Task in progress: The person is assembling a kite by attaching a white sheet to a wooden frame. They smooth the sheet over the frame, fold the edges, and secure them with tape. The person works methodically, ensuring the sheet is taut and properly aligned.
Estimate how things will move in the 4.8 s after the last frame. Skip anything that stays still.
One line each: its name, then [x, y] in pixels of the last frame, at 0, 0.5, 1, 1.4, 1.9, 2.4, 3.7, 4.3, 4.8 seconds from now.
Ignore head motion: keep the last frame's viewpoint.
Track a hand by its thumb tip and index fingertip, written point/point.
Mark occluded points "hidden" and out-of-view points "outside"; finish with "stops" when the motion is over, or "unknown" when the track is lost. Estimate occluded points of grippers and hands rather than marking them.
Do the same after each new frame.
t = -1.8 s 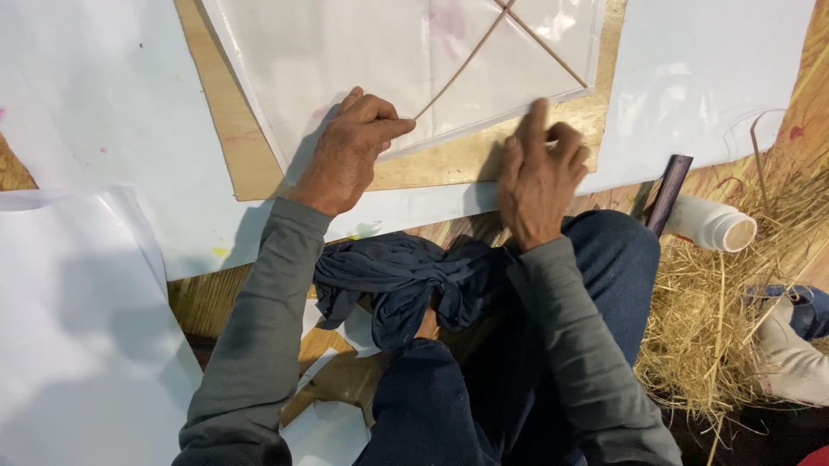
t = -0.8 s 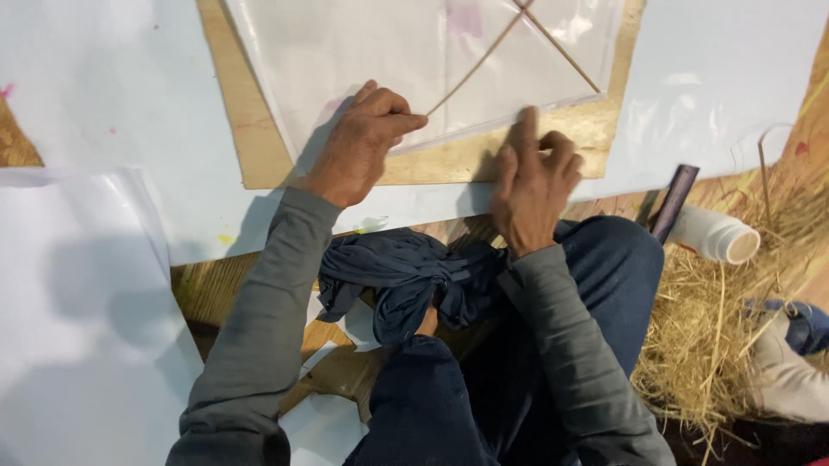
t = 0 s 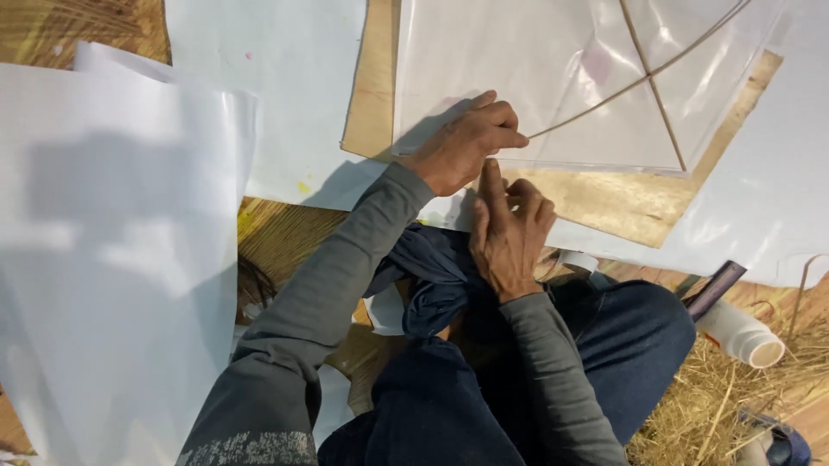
left hand: [503, 143]/[526, 147] [503, 140]/[525, 150] [485, 146]/[518, 137] [415, 169]/[428, 142] [396, 153]/[412, 133] [404, 136]/[418, 104] [408, 176]/[415, 160] [421, 172]/[422, 166] [432, 131]/[442, 96]
right hand: [472, 202]/[490, 161] [496, 200]/[513, 162] [798, 357]/[801, 355] [725, 341]/[738, 351] [730, 336]/[755, 351] [733, 342]/[753, 354] [734, 339]/[737, 359] [737, 341]/[737, 361] [776, 326]/[790, 321]

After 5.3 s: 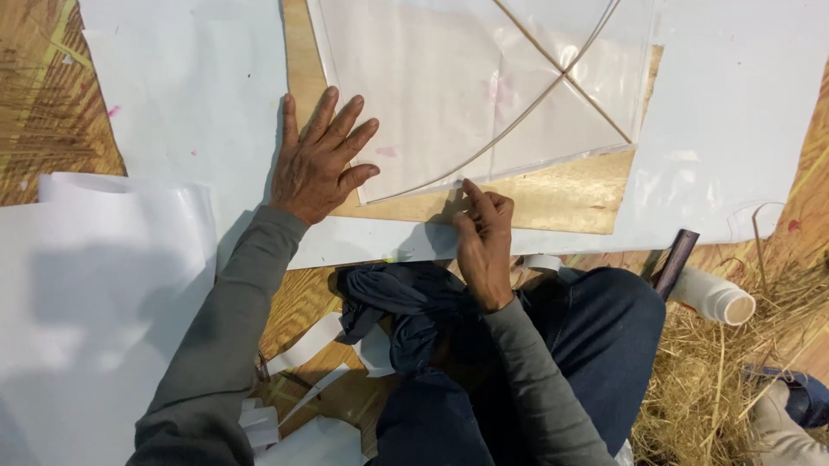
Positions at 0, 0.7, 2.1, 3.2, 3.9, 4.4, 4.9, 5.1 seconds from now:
right hand: [459, 219]/[466, 182] [394, 241]/[400, 197] [344, 253]/[359, 210] [369, 241]/[393, 200] [359, 247]/[381, 205] [350, 247]/[366, 206] [459, 203]/[493, 171] [389, 230]/[419, 190]

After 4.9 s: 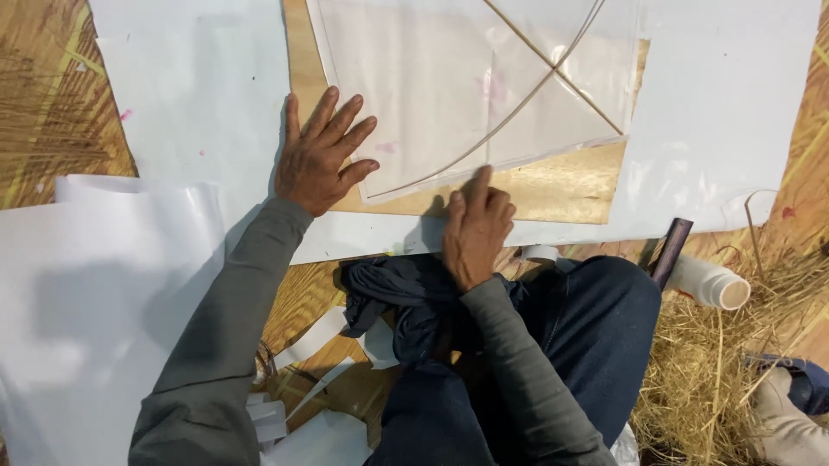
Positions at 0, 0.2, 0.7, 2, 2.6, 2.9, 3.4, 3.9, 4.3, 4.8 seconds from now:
right hand: [457, 194]/[488, 163] [390, 221]/[417, 183] [411, 216]/[426, 182] [377, 228]/[385, 198] [438, 208]/[457, 171] [507, 188]/[528, 157] [522, 189]/[532, 158] [599, 168]/[615, 149] [611, 158]/[623, 148] [695, 193]/[699, 182]

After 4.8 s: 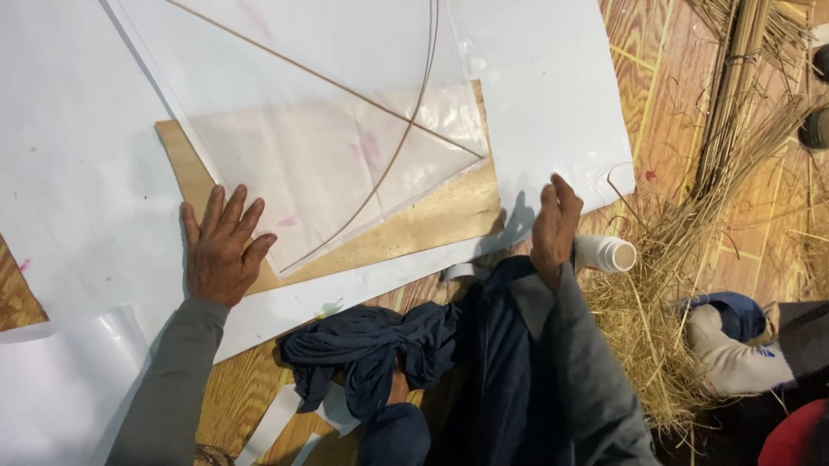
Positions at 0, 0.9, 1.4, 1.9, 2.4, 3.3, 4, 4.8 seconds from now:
white sheet kite with crossed wooden frame: [321, 93] [338, 87] [347, 74] [357, 71] [355, 83] [354, 86] stops
left hand: [277, 236]/[264, 204] [381, 186]/[382, 172] [381, 174]/[383, 165] [374, 177]/[380, 167] [410, 211]/[393, 177] [407, 200]/[398, 177] [411, 201]/[398, 182] [416, 191]/[394, 182]
right hand: [550, 188]/[555, 177] [496, 167]/[508, 141] [501, 158]/[508, 134] [513, 140]/[506, 137] [481, 165]/[493, 152] [484, 173]/[497, 151] [477, 182]/[489, 145] [474, 173]/[487, 148]

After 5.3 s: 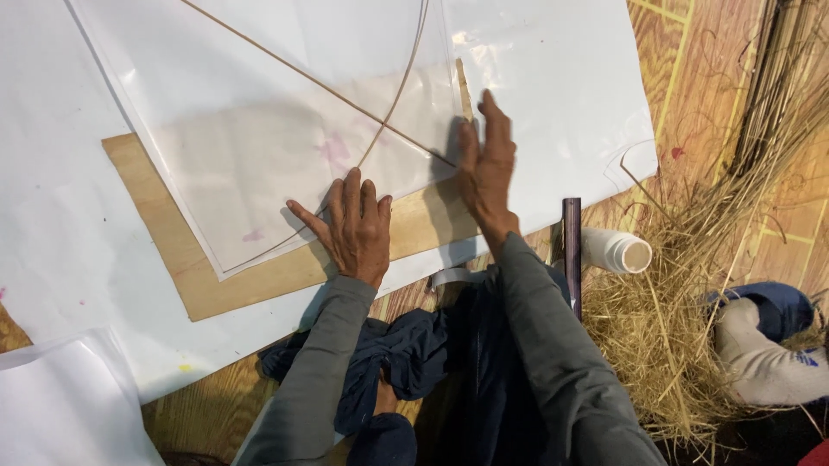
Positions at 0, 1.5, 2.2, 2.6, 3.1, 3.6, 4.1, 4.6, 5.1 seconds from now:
left hand: [389, 194]/[368, 183] [326, 228]/[329, 209] [330, 227]/[331, 216] [328, 227]/[329, 217] [288, 261]/[275, 242] [270, 260]/[267, 255] [263, 256]/[260, 254] [259, 253]/[256, 253] [250, 253]/[251, 253]
right hand: [467, 123]/[485, 92] [411, 118]/[425, 79] [360, 202]/[389, 156] [450, 159]/[507, 135] [345, 236]/[317, 201] [331, 241]/[309, 206] [317, 238]/[310, 203] [312, 229]/[320, 201] [274, 241]/[310, 194]

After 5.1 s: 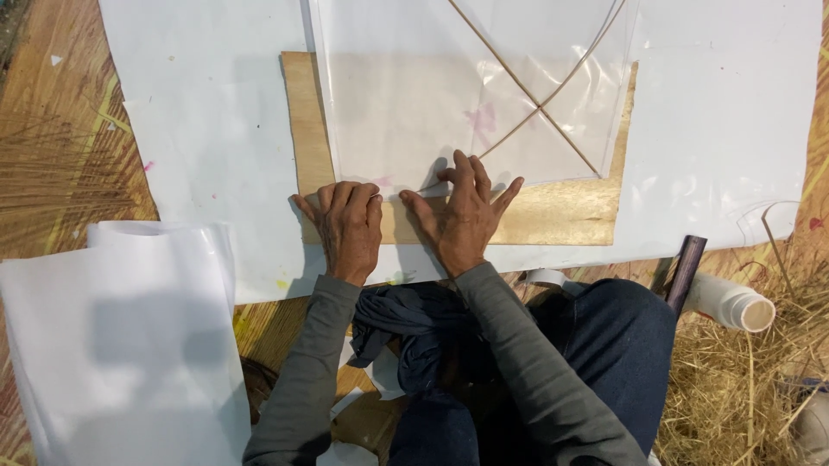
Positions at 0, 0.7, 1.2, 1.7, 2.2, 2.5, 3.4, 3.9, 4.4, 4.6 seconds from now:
left hand: [377, 195]/[376, 196] [409, 240]/[403, 215] [390, 234]/[364, 198] [390, 236]/[366, 204] [323, 209]/[298, 177] [306, 192]/[283, 163] [346, 194]/[296, 156] [354, 200]/[301, 156] stops
right hand: [406, 191]/[454, 155] [400, 193]/[453, 146] [403, 191]/[454, 145] [335, 153]/[348, 110] [327, 158]/[341, 108] [357, 142]/[366, 97] [371, 135]/[379, 80] [385, 144]/[398, 93] [435, 126]/[455, 80] [490, 123]/[515, 75]

